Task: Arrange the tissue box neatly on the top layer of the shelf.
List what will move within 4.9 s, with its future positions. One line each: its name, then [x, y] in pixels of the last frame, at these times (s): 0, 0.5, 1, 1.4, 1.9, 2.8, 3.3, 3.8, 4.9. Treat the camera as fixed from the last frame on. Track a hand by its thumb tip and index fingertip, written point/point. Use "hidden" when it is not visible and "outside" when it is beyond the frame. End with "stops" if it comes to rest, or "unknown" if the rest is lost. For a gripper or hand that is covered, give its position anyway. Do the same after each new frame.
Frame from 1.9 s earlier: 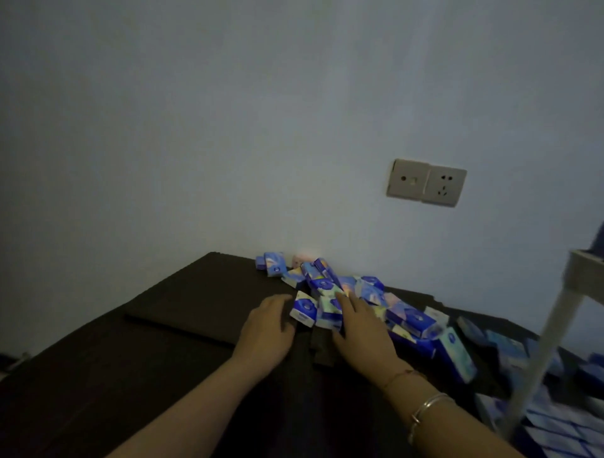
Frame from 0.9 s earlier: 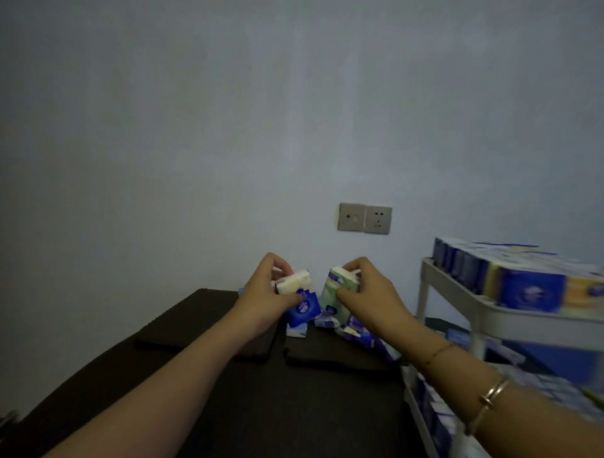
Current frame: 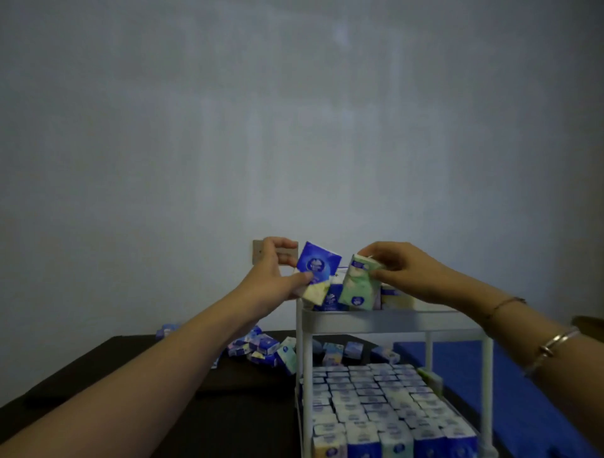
dark blue and cream tissue pack: [317, 272] [330, 281] [340, 289] [340, 295] stops
green tissue pack: [361, 282] [362, 286] [363, 295] [361, 296] [368, 297] stops
green and orange pair of tissue packs: hidden hidden hidden hidden hidden [206, 352] [160, 372] [159, 372] [166, 344]
yellow and blue pair of tissue packs: hidden hidden hidden hidden hidden hidden [185, 346] [182, 356] [200, 332]
left hand: [311, 271]/[298, 245] [332, 282]/[322, 251] [337, 291]/[348, 260] [339, 292]/[343, 268] [179, 343]/[195, 338] [157, 373]/[164, 360] [161, 353]/[154, 355] [158, 350]/[157, 355] [179, 328]/[177, 322]
right hand: [370, 271]/[357, 261] [367, 268]/[352, 257] [367, 287]/[351, 271] [372, 289]/[353, 273] [236, 323]/[227, 294] [196, 360]/[204, 336] [167, 379]/[157, 361] [183, 351]/[182, 349] [197, 323]/[209, 318]

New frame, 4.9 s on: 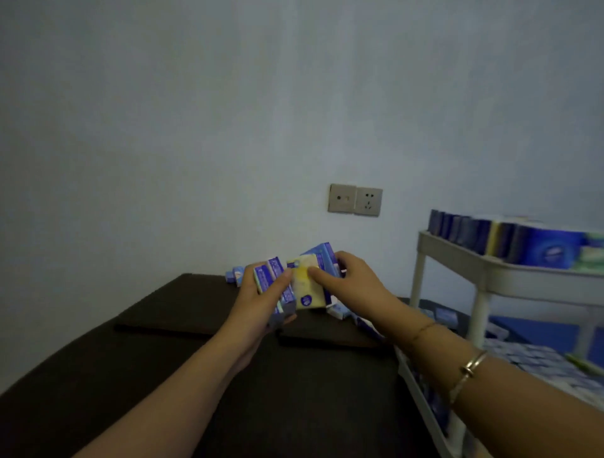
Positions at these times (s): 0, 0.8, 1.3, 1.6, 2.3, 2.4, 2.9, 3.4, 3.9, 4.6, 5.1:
green and orange pair of tissue packs: [274, 286] [558, 136] [529, 180] [548, 185] [576, 178] [590, 178] [601, 216] outside outside [583, 238] [561, 244]
yellow and blue pair of tissue packs: [313, 277] outside [553, 222] [543, 229] [572, 219] [577, 217] outside outside outside hidden hidden
left hand: [290, 269]/[282, 262] [598, 120]/[551, 120] [559, 173]/[528, 169] [573, 191]/[555, 169] [593, 206]/[561, 153] [599, 194]/[554, 151] [558, 218]/[532, 222] [555, 219]/[531, 223] [579, 222]/[553, 232] [587, 215]/[570, 215] [576, 218]/[562, 217]
right hand: [309, 266]/[318, 262] outside [558, 231]/[554, 233] [549, 237]/[565, 223] [577, 183]/[581, 167] [602, 178]/outside outside outside outside [581, 229]/[569, 240] [567, 258]/[562, 246]

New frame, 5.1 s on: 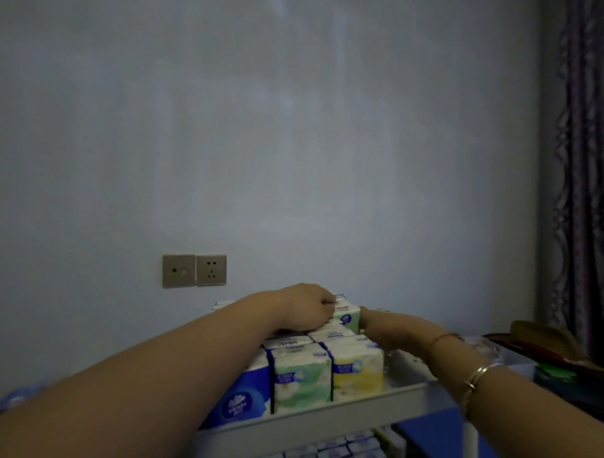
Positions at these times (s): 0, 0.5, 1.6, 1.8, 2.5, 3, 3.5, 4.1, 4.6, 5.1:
green and orange pair of tissue packs: [346, 317] [337, 328] hidden hidden hidden hidden hidden hidden hidden hidden
light blue swirl tissue pack: [21, 403] [21, 403] [21, 403] [22, 400] [33, 414] outside outside outside outside outside
dark blue patterned tissue packs: hidden hidden [58, 401] [72, 395] [59, 407] [27, 438] [36, 457] [16, 439] outside outside
left hand: [336, 303]/[336, 295] [250, 265]/[265, 264] [25, 423]/[27, 391] [56, 417]/[52, 393] [46, 419]/[35, 421] outside outside outside outside outside
right hand: [345, 337]/[349, 318] [338, 288]/[310, 276] [53, 422]/[69, 382] [60, 413]/[73, 380] [66, 414]/[62, 391] outside/[10, 449] outside/[47, 437] [11, 431]/[27, 437] outside outside

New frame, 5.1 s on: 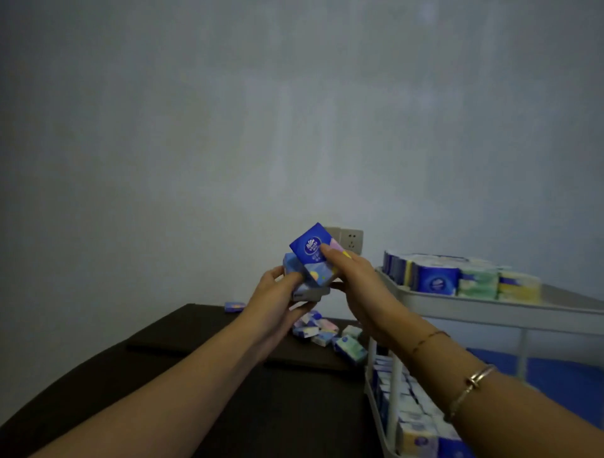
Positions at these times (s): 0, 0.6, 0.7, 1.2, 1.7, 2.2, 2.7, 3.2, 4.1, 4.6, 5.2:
light blue swirl tissue pack: [300, 275] [436, 215] [470, 213] [528, 254] [512, 271] hidden hidden hidden hidden hidden hidden
dark blue patterned tissue packs: [319, 253] [451, 187] [482, 187] [542, 274] [521, 281] [543, 278] hidden hidden hidden hidden hidden
purple and pink tissue pack: [235, 307] [235, 307] [235, 307] [235, 307] [235, 307] [235, 307] [235, 307] [235, 307] [234, 323] [219, 365] [240, 385]
orange and blue tissue pack: [256, 316] [256, 316] [256, 316] [256, 316] [256, 316] [256, 316] [256, 316] [256, 316] [253, 323] [241, 374] [251, 398]
light blue tissue pack: [286, 328] [286, 328] [286, 328] [286, 328] [286, 328] [286, 328] [286, 328] [285, 328] [284, 328] [276, 372] [280, 410]
left hand: [306, 275]/[302, 268] [440, 173]/[442, 187] [478, 157]/[455, 187] [473, 262]/[465, 269] [474, 256]/[469, 254] [439, 216]/[456, 223] [233, 293]/[252, 291] [219, 314]/[225, 302] [239, 322]/[231, 312] [231, 360]/[210, 359] [258, 397]/[233, 375]
right hand: [315, 247]/[305, 254] [449, 189]/[439, 182] [477, 194]/[454, 189] [553, 272]/[528, 264] [530, 303]/[505, 295] [532, 250]/[493, 221] [314, 278]/[299, 263] [259, 320]/[261, 307] [247, 325]/[253, 315] [239, 377]/[238, 362] [290, 383]/[280, 365]

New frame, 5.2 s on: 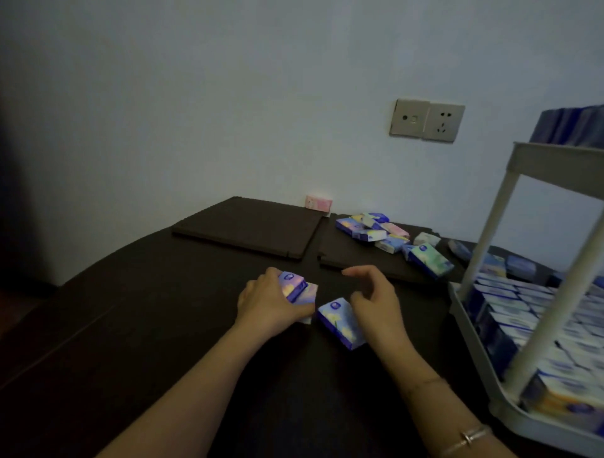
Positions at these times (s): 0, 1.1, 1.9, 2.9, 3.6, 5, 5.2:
purple and pink tissue pack: [292, 286] [313, 305] [435, 256] outside outside outside hidden
orange and blue tissue pack: [305, 300] [324, 291] [448, 221] outside outside hidden hidden
light blue tissue pack: [343, 322] [337, 297] [465, 206] outside outside hidden hidden
left hand: [314, 303]/[283, 275] [334, 348]/[316, 275] [453, 307]/[479, 217] outside outside outside [450, 81]/[467, 89]
right hand: [356, 293]/[344, 271] [335, 288]/[327, 280] [429, 278]/[444, 203] outside outside outside outside/[587, 3]

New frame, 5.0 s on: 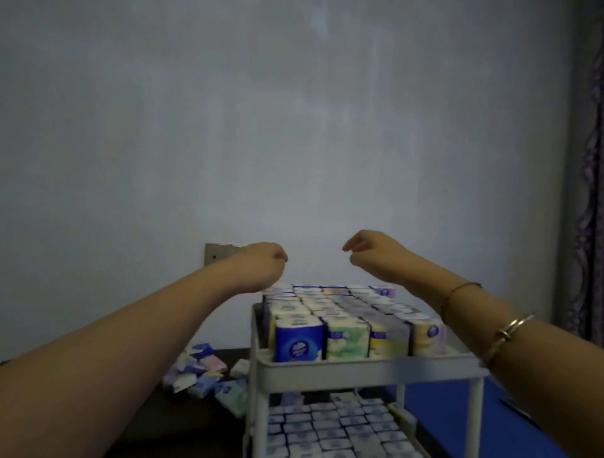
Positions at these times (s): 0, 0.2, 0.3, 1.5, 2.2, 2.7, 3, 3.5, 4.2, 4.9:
purple and pink tissue pack: [168, 369] [168, 369] [168, 369] [154, 380] outside outside outside outside [116, 448] [341, 281]
blue and yellow pair of tissue packs: [185, 379] [185, 379] [185, 379] [168, 383] outside outside outside outside [156, 433] [357, 247]
left hand: [282, 255]/[289, 255] [169, 292]/[191, 290] [87, 346]/[113, 342] [148, 387]/[150, 377] outside outside outside outside outside/[111, 429] [352, 272]/[354, 252]
right hand: [352, 256]/[342, 248] [236, 262]/[231, 256] [154, 298]/[158, 294] [156, 390]/[167, 367] outside outside outside outside outside/[149, 436] [348, 294]/[354, 265]

